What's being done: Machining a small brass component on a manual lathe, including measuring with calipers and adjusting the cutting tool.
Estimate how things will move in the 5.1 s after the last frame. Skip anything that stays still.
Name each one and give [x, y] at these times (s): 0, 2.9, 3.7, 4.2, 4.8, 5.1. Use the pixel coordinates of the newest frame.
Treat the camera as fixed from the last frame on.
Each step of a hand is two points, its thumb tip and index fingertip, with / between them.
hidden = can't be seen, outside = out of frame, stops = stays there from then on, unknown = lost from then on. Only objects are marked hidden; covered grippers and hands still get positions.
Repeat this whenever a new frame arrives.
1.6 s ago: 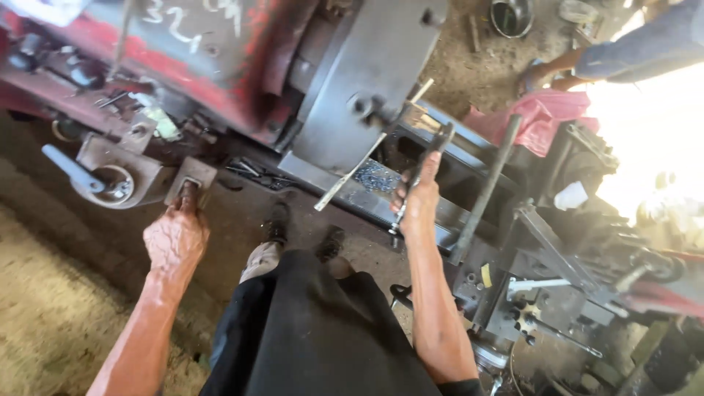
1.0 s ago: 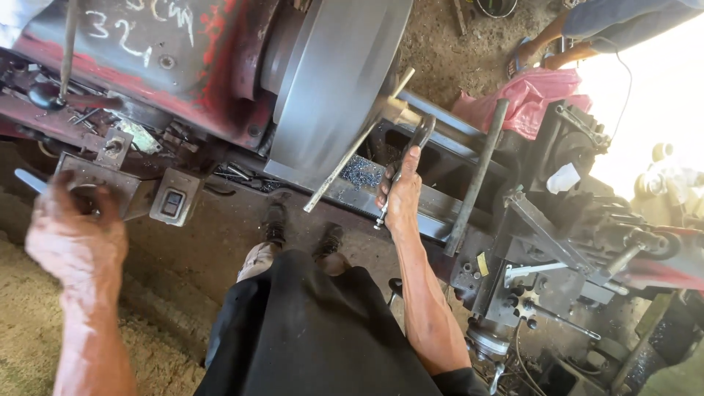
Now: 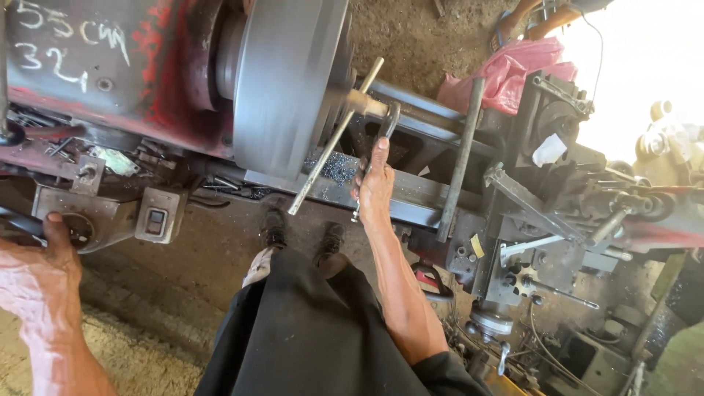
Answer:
locking pliers with brass bushing: [377, 152] outside [544, 353] [493, 331] [459, 331] [461, 329]
metal shaft with black impeller: [544, 287] [562, 342] outside outside [442, 367] [445, 363]
blue-grey lathe control lever: [20, 221] hidden hidden [68, 221] stops
left hand: [50, 214]/outside [568, 351]/[537, 298] outside outside/[441, 377] [422, 361]/[432, 331] [423, 359]/[434, 331]
right hand: [386, 143]/[361, 173] outside [568, 378]/[514, 357] [514, 350]/[466, 342] [475, 338]/[444, 358] [474, 334]/[444, 358]

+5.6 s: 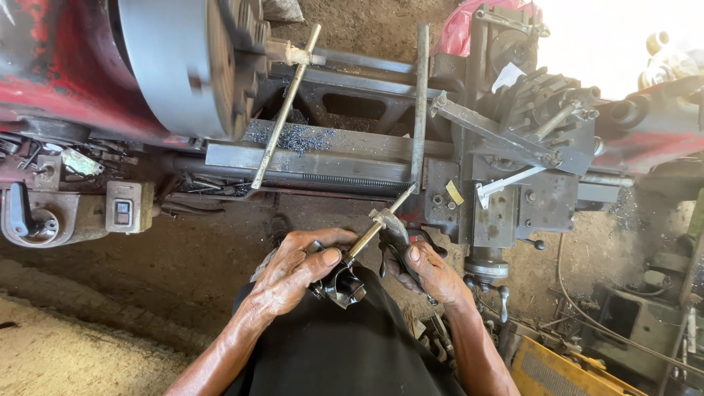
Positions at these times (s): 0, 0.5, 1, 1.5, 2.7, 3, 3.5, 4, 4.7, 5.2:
locking pliers with brass bushing: [400, 244] [396, 242] [389, 242] [374, 238] [379, 186] [379, 170] [379, 173] [372, 179] [365, 184] [362, 189]
metal shaft with black impeller: [352, 256] [352, 252] [347, 249] [324, 236] [204, 202] [262, 177] [312, 164] [320, 161] [314, 169] [316, 179]
left hand: [335, 255]/[362, 240] [335, 251]/[364, 241] [335, 250]/[356, 236] [314, 239]/[335, 228] [182, 208]/[244, 213] [248, 185]/[291, 196] [304, 174]/[326, 170] [316, 166]/[331, 165] [308, 169]/[327, 169] [304, 183]/[322, 180]
right hand: [408, 244]/[391, 278] [402, 246]/[392, 285] [392, 248]/[385, 281] [375, 246]/[376, 279] [367, 203]/[373, 201] [371, 189]/[386, 199] [370, 190]/[381, 177] [365, 195]/[376, 208] [363, 201]/[367, 200] [359, 203]/[361, 197]

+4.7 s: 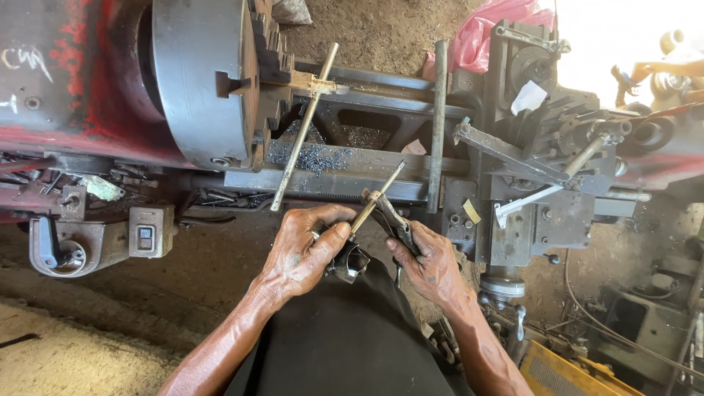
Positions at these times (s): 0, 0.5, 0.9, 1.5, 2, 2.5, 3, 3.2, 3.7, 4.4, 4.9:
locking pliers with brass bushing: [394, 222] [390, 225] [388, 224] [407, 231] [413, 236] [418, 228] [436, 233] [447, 245] [458, 234] [401, 150] [362, 127]
metal shaft with black impeller: [356, 229] [354, 231] [352, 224] [370, 228] [374, 233] [373, 238] [386, 147] [401, 137] [411, 139] stops
left hand: [346, 222]/[361, 215] [338, 229]/[353, 221] [340, 225]/[353, 214] [367, 234]/[379, 220] [374, 233]/[385, 227] [371, 236]/[381, 232] [406, 162]/[392, 151] [421, 147]/[397, 133] [438, 152]/[402, 133] [340, 84]/[339, 93] [333, 101]/[338, 96]
right hand: [393, 240]/[396, 237] [388, 240]/[388, 233] [386, 236]/[392, 235] [407, 241]/[409, 228] [414, 247]/[414, 236] [423, 249]/[427, 247] [424, 251]/[437, 257] [432, 266]/[433, 258] [452, 256]/[429, 251] [377, 169]/[382, 187] [344, 145]/[350, 163]

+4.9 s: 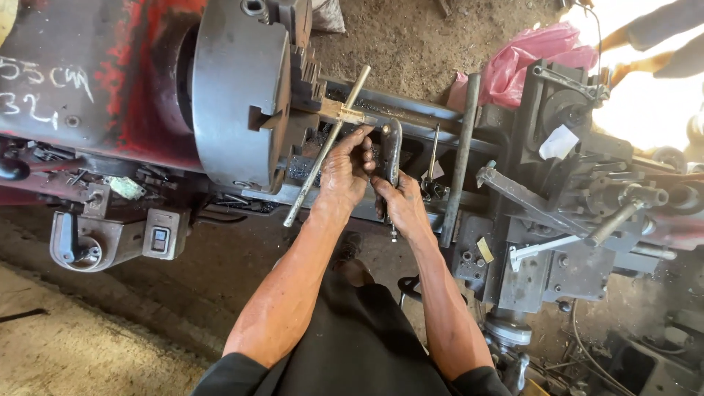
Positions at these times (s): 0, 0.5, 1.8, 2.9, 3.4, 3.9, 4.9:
locking pliers with brass bushing: [392, 163] [390, 161] [383, 158] [367, 157] [372, 153] [367, 158] [365, 155]
blue-grey lathe control lever: [68, 236] [68, 236] [68, 236] [68, 236] [68, 236] [40, 233] [44, 249]
left hand: [365, 132]/[370, 125] [371, 139]/[372, 127] [371, 128]/[358, 124] [360, 114]/[363, 114] [332, 225]/[330, 205] [22, 226]/outside [105, 278]/[92, 290]
right hand: [371, 178]/[375, 196] [371, 180]/[370, 194] [366, 179]/[362, 178] [353, 176]/[358, 170] [347, 175]/[358, 164] [345, 177]/[348, 175] [348, 169]/[353, 172]

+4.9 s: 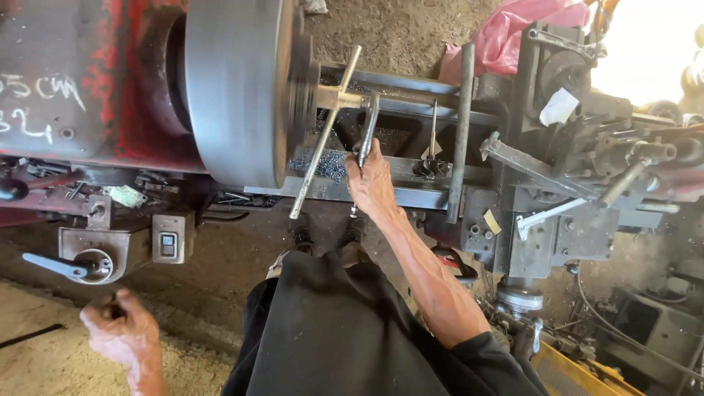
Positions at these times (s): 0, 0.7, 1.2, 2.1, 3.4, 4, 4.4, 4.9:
blue-grey lathe control lever: [55, 266] [55, 266] [55, 266] [55, 266] [55, 266] [43, 260] stops
left hand: [118, 287]/[106, 301] [136, 310]/[130, 324] [140, 305]/[133, 320] [139, 307]/[134, 319] [54, 281]/[38, 289] [57, 240]/[40, 265] [58, 242]/[45, 267] [59, 238]/[46, 265]
right hand: [351, 155]/[355, 157] [351, 154]/[352, 154] [347, 152]/[351, 154] [340, 146]/[348, 153] [345, 147]/[351, 147] [343, 144]/[347, 139] [360, 139]/[346, 131] [369, 122]/[348, 121]

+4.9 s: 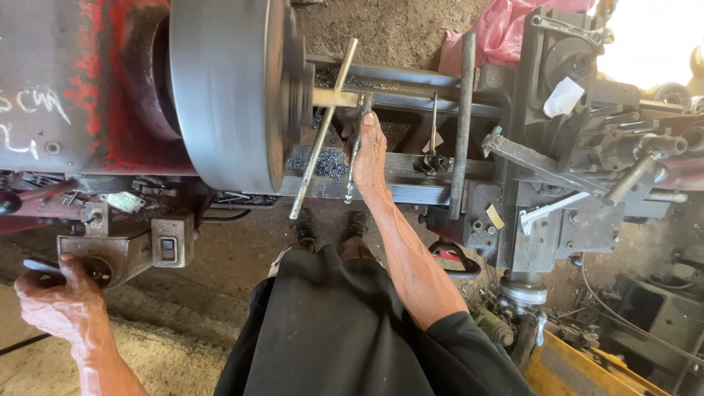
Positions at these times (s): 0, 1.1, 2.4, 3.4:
blue-grey lathe control lever: [44, 267] [45, 267] [51, 260] [74, 261]
left hand: [60, 247]/[50, 274] [60, 250]/[51, 274] [62, 246]/[56, 260] [139, 306]/[112, 323]

